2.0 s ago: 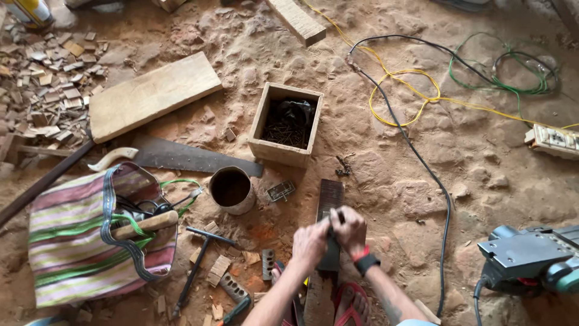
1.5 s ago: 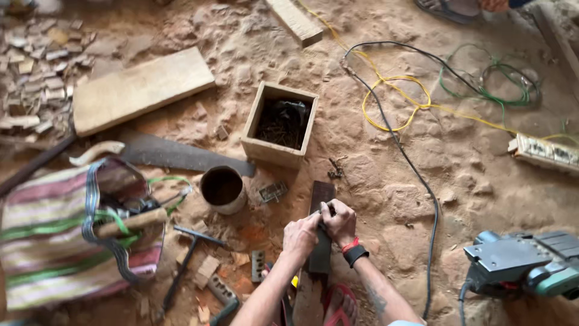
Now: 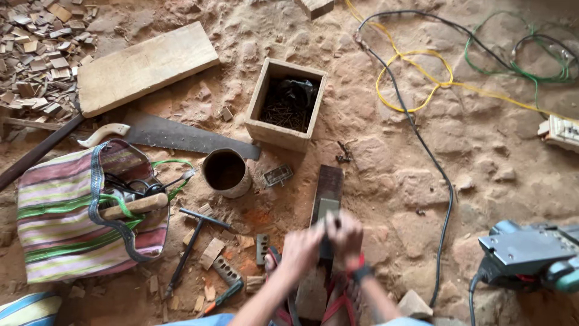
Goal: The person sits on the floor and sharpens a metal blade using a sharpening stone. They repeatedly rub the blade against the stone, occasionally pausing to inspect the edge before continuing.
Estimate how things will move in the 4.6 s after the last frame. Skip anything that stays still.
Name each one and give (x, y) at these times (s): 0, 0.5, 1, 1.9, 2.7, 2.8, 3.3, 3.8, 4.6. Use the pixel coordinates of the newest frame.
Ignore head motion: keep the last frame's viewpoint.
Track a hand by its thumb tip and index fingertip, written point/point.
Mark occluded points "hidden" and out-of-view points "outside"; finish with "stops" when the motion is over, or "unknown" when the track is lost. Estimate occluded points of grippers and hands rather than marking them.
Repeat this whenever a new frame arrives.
small metal blade: (329, 229) (328, 240) (325, 250) (331, 210) (332, 241) (334, 217) (331, 229) (329, 246) (333, 203)
left hand: (315, 240)/(323, 221) (317, 251)/(324, 236) (315, 260)/(321, 247) (317, 221)/(326, 211) (316, 250)/(326, 232) (322, 226)/(330, 210) (319, 234)/(326, 221) (314, 253)/(325, 237) (322, 215)/(329, 203)
right hand: (327, 212)/(331, 219) (325, 223)/(330, 228) (324, 229)/(328, 233) (330, 195)/(335, 202) (332, 224)/(333, 227) (335, 201)/(338, 204) (331, 215)/(335, 219) (329, 229)/(333, 235) (331, 191)/(338, 197)

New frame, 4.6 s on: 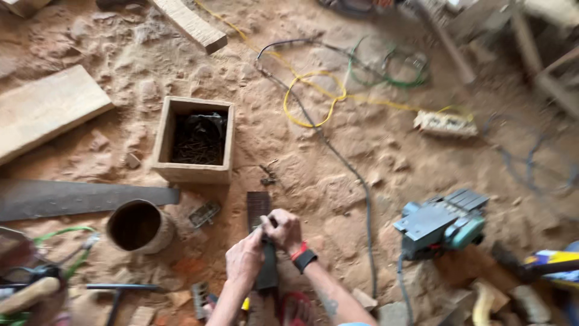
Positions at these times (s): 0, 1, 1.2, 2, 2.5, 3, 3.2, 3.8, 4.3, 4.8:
small metal blade: (267, 229) (272, 255) (270, 233) (270, 273) (268, 265) (270, 254) (270, 257) (270, 245) (268, 266) (264, 277)
left hand: (258, 244)/(263, 230) (257, 270)/(266, 247) (258, 249)/(264, 231) (264, 298)/(268, 270) (259, 283)/(267, 256) (258, 273)/(264, 247) (256, 275)/(261, 250) (260, 260)/(263, 240) (257, 283)/(264, 258) (260, 293)/(264, 268)
right hand: (261, 218)/(270, 222) (269, 241)/(275, 247) (267, 220)/(273, 226) (268, 257)/(274, 263) (267, 250)/(273, 257) (268, 240)/(272, 243) (270, 244)/(274, 250) (271, 234)/(275, 239) (267, 253)/(270, 260) (263, 263)/(269, 271)

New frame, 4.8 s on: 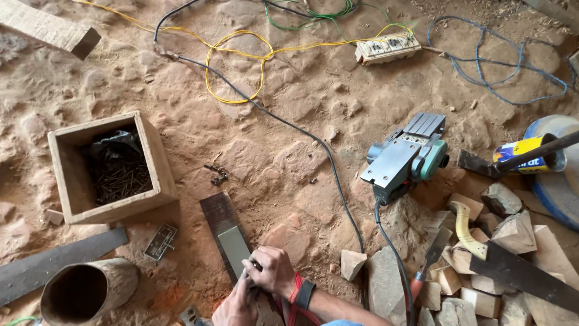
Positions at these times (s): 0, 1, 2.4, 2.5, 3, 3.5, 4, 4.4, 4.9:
small metal blade: (252, 273) (247, 256) (246, 254) (243, 244) (238, 236) (242, 244) (243, 256) (251, 267) (251, 254)
left hand: (254, 289)/(249, 265) (243, 273)/(243, 250) (242, 270)/(239, 248) (241, 261)/(235, 242) (234, 256)/(234, 236) (239, 262)/(236, 241) (238, 280)/(238, 249) (249, 282)/(247, 260) (250, 271)/(246, 246)
right hand: (246, 261)/(255, 265) (242, 244)/(251, 246) (241, 242)/(249, 247) (239, 233)/(246, 237) (235, 225)/(244, 228) (239, 233)/(247, 239) (240, 243)/(249, 249) (244, 251)/(253, 254) (243, 241)/(253, 244)

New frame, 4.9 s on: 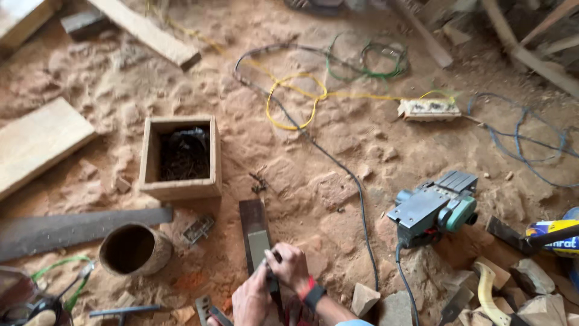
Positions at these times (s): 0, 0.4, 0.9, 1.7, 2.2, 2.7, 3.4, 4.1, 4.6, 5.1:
small metal blade: (271, 264) (268, 235) (269, 244) (273, 261) (269, 249) (269, 244) (279, 276) (276, 256) (271, 270) (264, 279)
left hand: (266, 281)/(268, 256) (261, 257)/(264, 239) (260, 262)/(264, 240) (266, 283)/(268, 253) (261, 267)/(264, 243) (262, 260)/(265, 243) (270, 292)/(272, 278) (263, 274)/(266, 251) (265, 300)/(266, 266) (258, 298)/(260, 273)
right hand: (267, 250)/(274, 255) (265, 222)/(271, 228) (266, 232)/(273, 237) (268, 249)/(276, 255) (264, 235)/(271, 240) (263, 232)/(271, 237) (271, 259)/(278, 262) (270, 243)/(276, 246) (264, 255)/(272, 257) (260, 264)/(270, 272)

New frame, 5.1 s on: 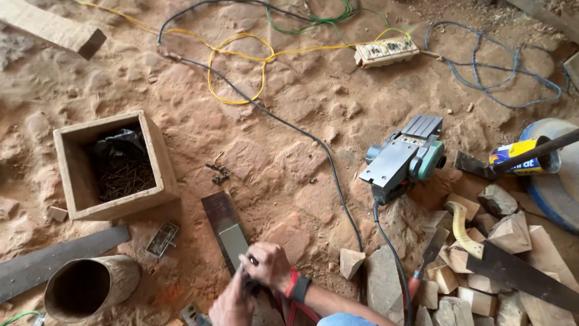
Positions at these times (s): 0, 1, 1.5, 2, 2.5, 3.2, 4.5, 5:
small metal blade: (248, 267) (246, 267) (247, 250) (245, 235) (240, 225) (254, 251) (251, 240) (255, 250)
left hand: (247, 286)/(243, 261) (243, 282)/(241, 258) (243, 275)/(240, 244) (241, 259)/(239, 229) (236, 243)/(235, 223) (254, 270)/(248, 247) (247, 259)/(245, 240) (250, 269)/(247, 247)
right hand: (240, 256)/(251, 260) (240, 255)/(250, 257) (239, 240)/(249, 244) (237, 225)/(246, 229) (229, 215)/(238, 217) (242, 241)/(252, 241) (237, 229)/(249, 230) (238, 242)/(249, 243)

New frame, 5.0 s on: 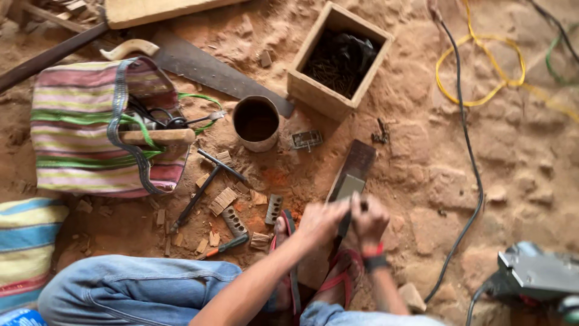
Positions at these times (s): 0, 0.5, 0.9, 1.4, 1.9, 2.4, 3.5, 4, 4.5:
small metal blade: (354, 209) (349, 218) (352, 208) (356, 196) (361, 189) (363, 186) (348, 180) stops
left hand: (334, 216)/(349, 201) (329, 222)/(343, 206) (332, 216)/(349, 198) (336, 207)/(350, 189) (342, 194)/(355, 181) (346, 194)/(360, 180) (335, 189)/(338, 186) stops
right hand: (351, 191)/(356, 200) (350, 194)/(353, 202) (351, 187)/(354, 195) (358, 175)/(362, 188) (363, 163)/(365, 173) (367, 165)/(371, 177) (351, 164)/(352, 173) (349, 160)/(351, 173) (352, 164)/(353, 175)

